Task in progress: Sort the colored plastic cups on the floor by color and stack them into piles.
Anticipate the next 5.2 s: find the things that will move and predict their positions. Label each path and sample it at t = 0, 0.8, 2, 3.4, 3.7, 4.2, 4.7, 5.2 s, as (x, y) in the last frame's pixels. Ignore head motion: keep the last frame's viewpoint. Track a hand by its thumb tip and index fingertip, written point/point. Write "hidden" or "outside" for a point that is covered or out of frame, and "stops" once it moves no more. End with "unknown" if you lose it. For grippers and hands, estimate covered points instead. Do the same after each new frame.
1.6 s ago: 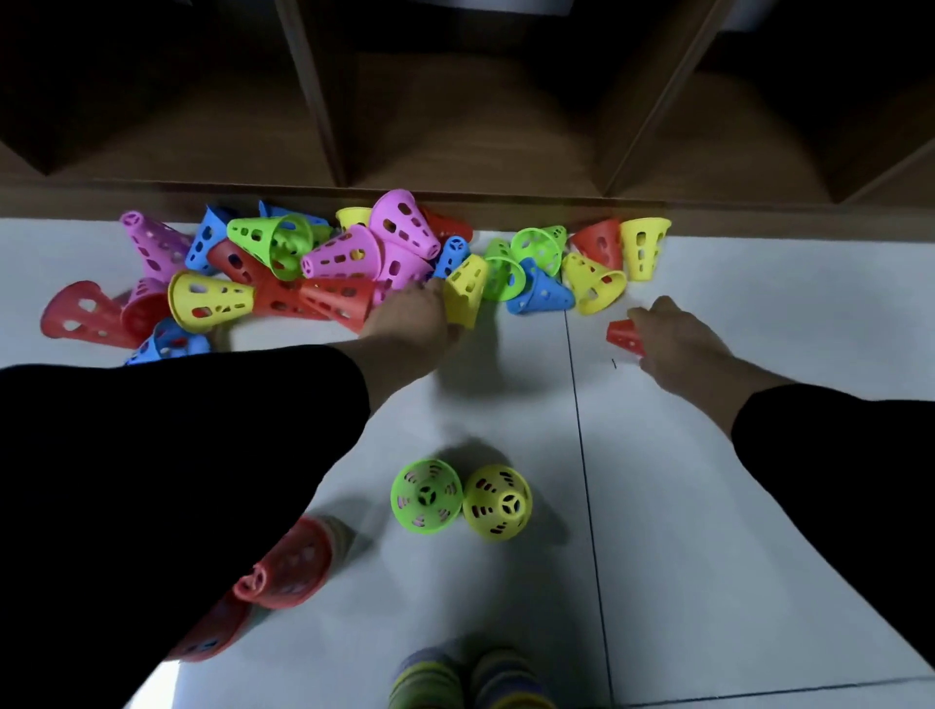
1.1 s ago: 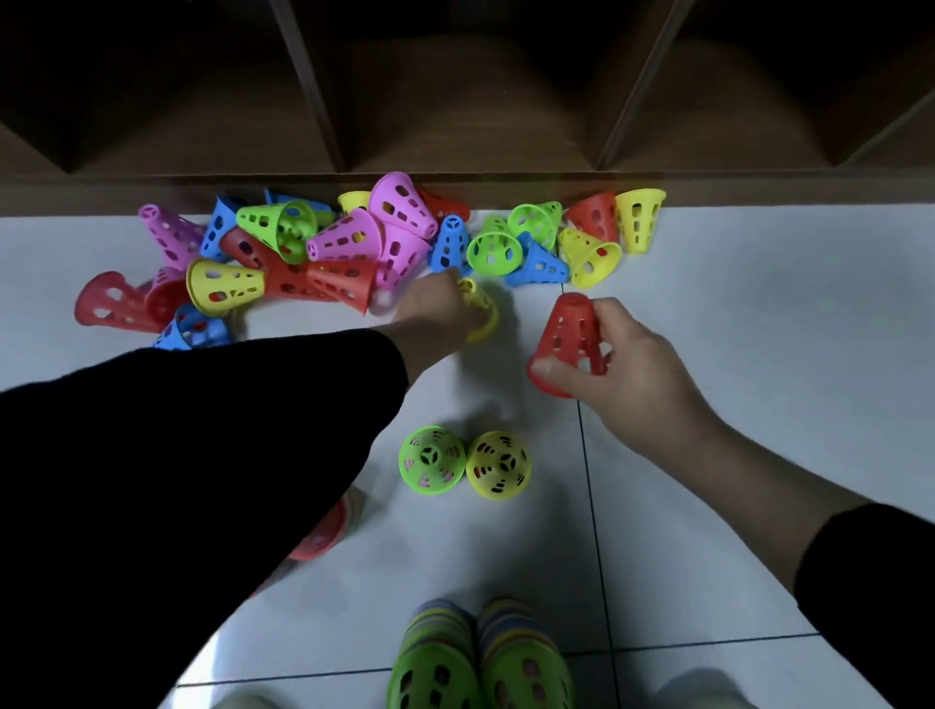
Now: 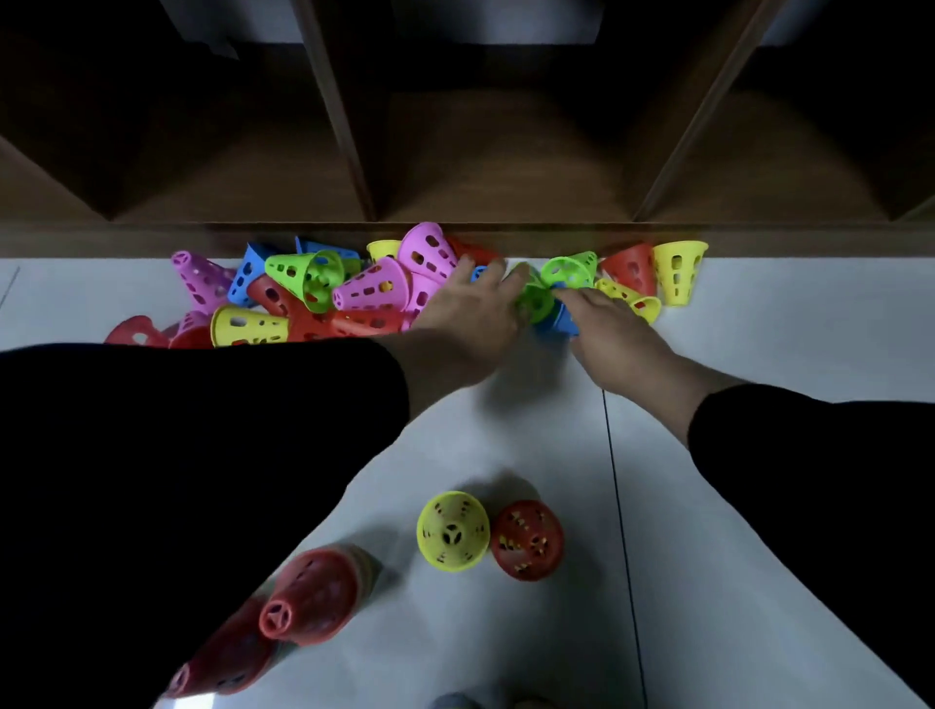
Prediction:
green plastic cup: (535, 300) (493, 357) (456, 536) (456, 536) (456, 536) hidden hidden hidden
blue plastic cup: (557, 317) (592, 391) (525, 544) (525, 544) (525, 544) hidden hidden hidden
blue plastic cup: (479, 273) (479, 273) (493, 307) (441, 440) (453, 510) (453, 530) stops
yellow plastic cup: (631, 300) (631, 300) (631, 300) (614, 490) (542, 534) (529, 540) stops
red plastic cup: (365, 323) (365, 323) (365, 323) (365, 323) (365, 323) (365, 323) (283, 385) (318, 397)
pink plastic cup: (424, 294) (424, 294) (424, 294) (424, 294) (424, 294) (424, 294) (423, 313) (423, 346)
left hand: (508, 321)/(519, 301) (490, 396)/(466, 362) (501, 326)/(496, 275) (444, 476)/(434, 407) (452, 568)/(447, 490) (428, 479)/(404, 435) (284, 375)/(266, 376) (345, 404)/(306, 389)
right hand: (585, 342)/(558, 291) (588, 399)/(620, 398) (681, 375)/(701, 322) (603, 553)/(606, 466) (523, 602)/(533, 512) (538, 493)/(539, 451) (441, 331)/(451, 282) (420, 333)/(443, 342)

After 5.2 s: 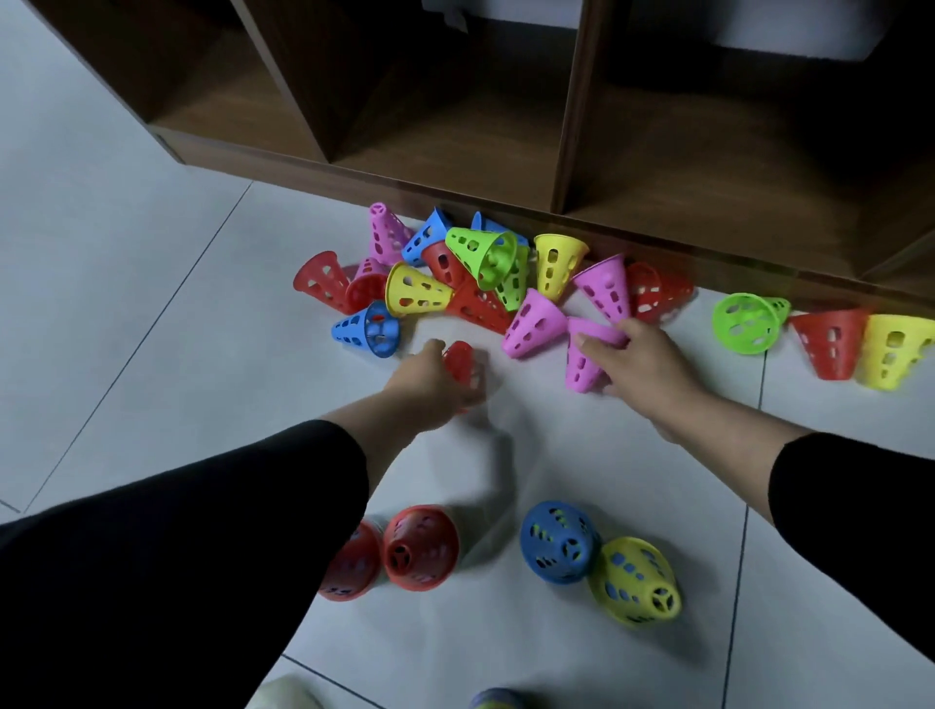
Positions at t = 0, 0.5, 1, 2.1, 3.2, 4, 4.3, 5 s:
red plastic cup: (460, 368) (469, 380) (478, 404) (449, 431) hidden hidden hidden hidden
pink plastic cup: (590, 354) (588, 386) (607, 435) (613, 436) hidden hidden hidden hidden
pink plastic cup: (533, 323) (533, 323) (533, 323) (581, 338) (582, 427) (582, 427) (582, 427) hidden
blue plastic cup: (368, 330) (368, 330) (368, 330) (365, 353) (482, 442) (483, 441) (483, 441) hidden
red plastic cup: (659, 291) (659, 291) (659, 291) (659, 291) (659, 291) (677, 359) (668, 368) (578, 428)
red plastic cup: (479, 306) (479, 306) (479, 306) (479, 306) (479, 306) (488, 319) (430, 364) (480, 442)
left hand: (486, 383)/(451, 357) (495, 427)/(465, 352) (493, 421)/(476, 379) (381, 384)/(359, 359) (476, 453)/(485, 398) (470, 293)/(469, 313) (470, 351)/(431, 332) (490, 402)/(465, 346)
right hand: (577, 337)/(594, 352) (578, 409)/(579, 353) (568, 438)/(585, 363) (557, 362)/(574, 312) (628, 364)/(637, 326) (669, 408)/(661, 346) (652, 403)/(649, 327) (560, 393)/(587, 338)

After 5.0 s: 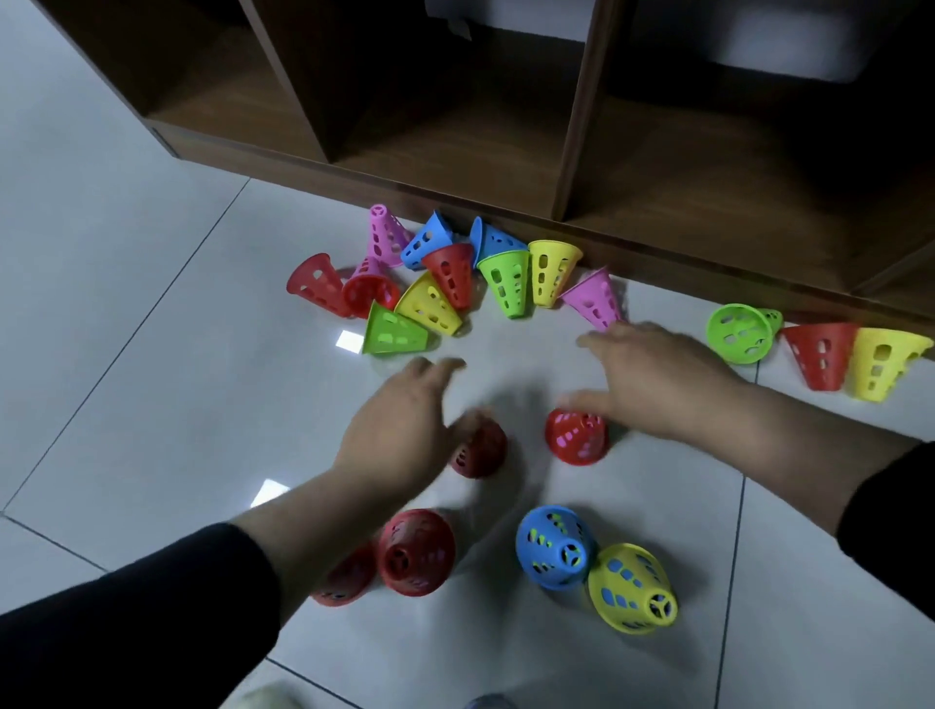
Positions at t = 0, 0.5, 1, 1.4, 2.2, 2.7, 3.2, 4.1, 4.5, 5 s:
green plastic cup: (393, 332) (416, 349) (445, 416) (555, 444) (555, 444) (555, 444) (555, 444) hidden hidden hidden
pink plastic cup: (593, 298) (589, 296) (619, 378) (599, 435) (599, 435) (599, 435) (599, 435) hidden hidden hidden
green plastic cup: (742, 332) (742, 332) (742, 332) (742, 332) (747, 321) (730, 321) (515, 327) (478, 443) stops
red plastic cup: (821, 354) (821, 354) (821, 354) (821, 354) (804, 349) (770, 349) (692, 351) (552, 431) stops
yellow plastic cup: (428, 304) (428, 304) (428, 304) (428, 304) (428, 304) (428, 304) (428, 304) (436, 301) (425, 302) (432, 340)
yellow plastic cup: (885, 361) (885, 361) (885, 361) (885, 361) (885, 361) (885, 361) (885, 361) (792, 345) (753, 348) (667, 357)
left hand: (490, 406)/(465, 349) (394, 345)/(402, 362) (465, 440)/(463, 349) (542, 440)/(533, 355) (812, 336)/(790, 343) (729, 316)/(728, 326) (571, 317)/(526, 283) (461, 315)/(419, 287) (425, 290)/(396, 292) (468, 302)/(424, 311)
right hand: (559, 397)/(586, 343) (578, 321)/(600, 281) (615, 404)/(593, 322) (668, 371)/(676, 339) (820, 359)/(858, 328) (780, 373)/(818, 344) (712, 386)/(728, 349) (785, 364)/(825, 316) (745, 373)/(774, 318) (655, 383)/(665, 301)

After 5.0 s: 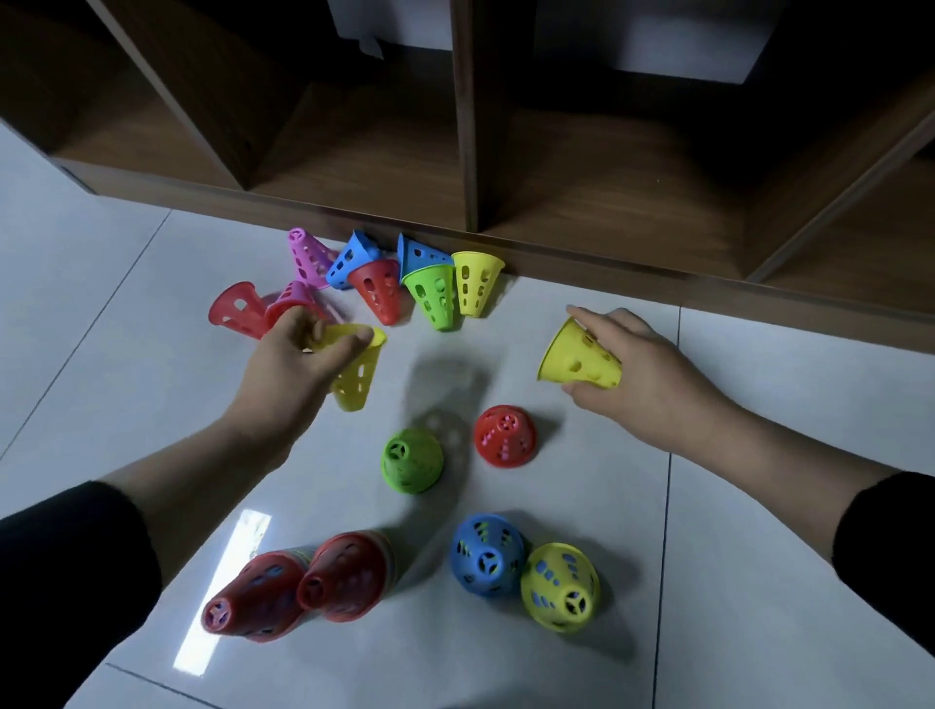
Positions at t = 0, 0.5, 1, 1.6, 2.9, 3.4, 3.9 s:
yellow plastic cup: (352, 363) (422, 457) (420, 457) (420, 457) hidden hidden hidden
yellow plastic cup: (579, 358) (490, 432) (497, 434) (497, 434) hidden hidden hidden
red plastic cup: (378, 289) (378, 289) (378, 289) (394, 303) (428, 459) stops
green plastic cup: (432, 295) (432, 295) (432, 295) (429, 322) (495, 436) stops
blue plastic cup: (352, 257) (352, 257) (352, 257) (352, 257) (352, 257) (352, 257) (360, 280)
left hand: (370, 324)/(337, 335) (427, 497)/(413, 410) (430, 442)/(422, 366) (376, 284)/(362, 283) (398, 432)/(385, 369) (260, 337)/(283, 315) (262, 330)/(258, 330)
right hand: (566, 385)/(569, 306) (476, 463)/(482, 418) (443, 340)/(443, 290) (428, 327)/(442, 297) (452, 396)/(470, 364) (355, 316)/(372, 290) (357, 278)/(368, 275)

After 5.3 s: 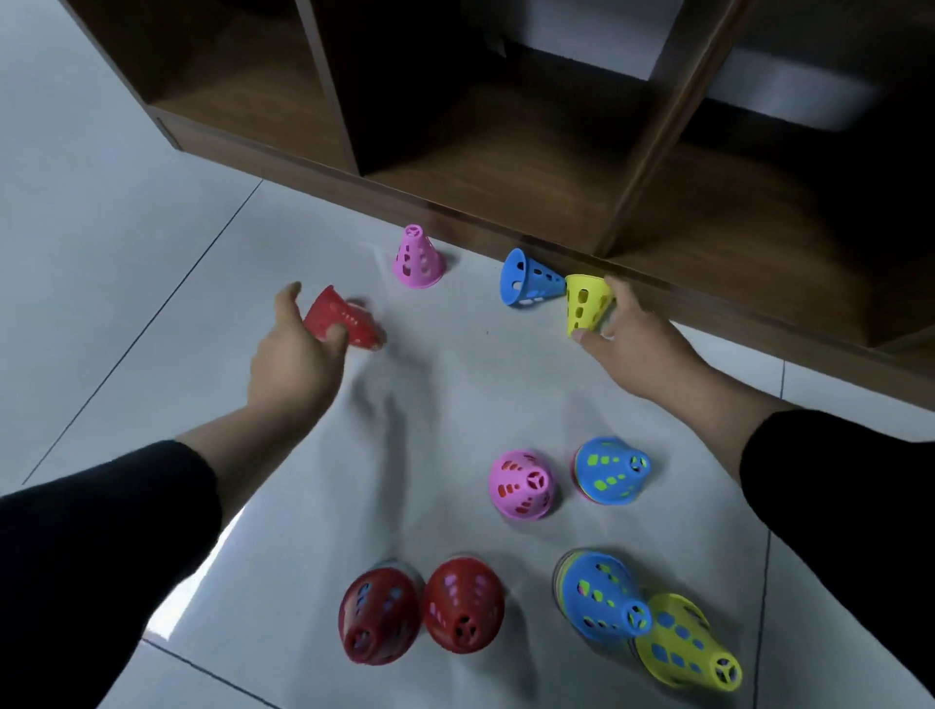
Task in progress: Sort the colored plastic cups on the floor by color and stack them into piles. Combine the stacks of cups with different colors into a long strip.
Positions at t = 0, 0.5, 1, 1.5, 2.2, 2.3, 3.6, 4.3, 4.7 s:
red plastic cup: (340, 319) (368, 328) (464, 361) (549, 483) (525, 488) (525, 488) hidden hidden hidden
yellow plastic cup: (587, 303) (585, 314) (653, 349) (613, 465) (612, 471) (612, 471) hidden hidden hidden
pink plastic cup: (418, 257) (418, 257) (418, 257) (418, 257) (430, 259) (431, 261) (531, 502) stops
blue plastic cup: (530, 279) (530, 279) (530, 279) (530, 279) (531, 335) (531, 338) (620, 504) stops
left hand: (332, 326)/(293, 287) (349, 316)/(351, 335) (486, 386)/(459, 311) (554, 528)/(570, 439) (432, 280)/(427, 220) (430, 284)/(429, 233) (508, 559)/(499, 513) outside outside
right hand: (577, 332)/(605, 281) (572, 299)/(611, 284) (632, 347)/(663, 334) (606, 489)/(619, 417) (514, 302)/(562, 323) (513, 309)/(551, 317) (680, 561)/(683, 507) outside outside

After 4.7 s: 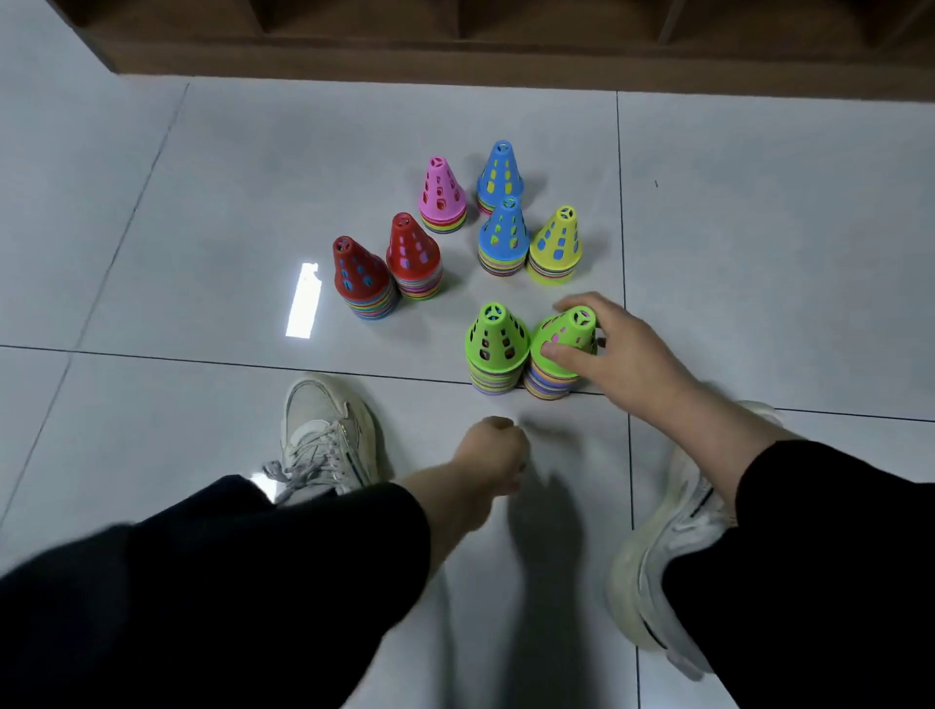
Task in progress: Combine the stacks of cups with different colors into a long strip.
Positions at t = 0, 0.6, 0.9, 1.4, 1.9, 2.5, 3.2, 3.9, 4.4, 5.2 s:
yellow plastic cup: (557, 241) (557, 241) (557, 241) (557, 241) (557, 241) (557, 241) (557, 241) (556, 246) (544, 248) (547, 204)
green-topped stack of cups: (560, 352) (575, 351) (603, 350) (632, 253) (504, 311) (625, 234) (682, 162) stops
green-topped stack of cups: (497, 348) (497, 348) (497, 348) (497, 348) (497, 348) (589, 299) (620, 255) stops
left hand: (518, 444)/(530, 439) (556, 402)/(563, 392) (571, 409)/(578, 391) (592, 391)/(585, 350) (454, 380)/(432, 342) (606, 313)/(611, 289) (515, 273)/(509, 272) (513, 170)/(486, 209) (501, 178)/(476, 217) (450, 191)/(473, 219)
right hand: (543, 349)/(554, 305) (569, 352)/(575, 318) (608, 349)/(611, 318) (638, 235)/(638, 181) (483, 321)/(496, 275) (613, 255)/(625, 199) (626, 288)/(645, 287) (521, 263)/(565, 240) (510, 282)/(565, 239) (501, 236)/(553, 197)

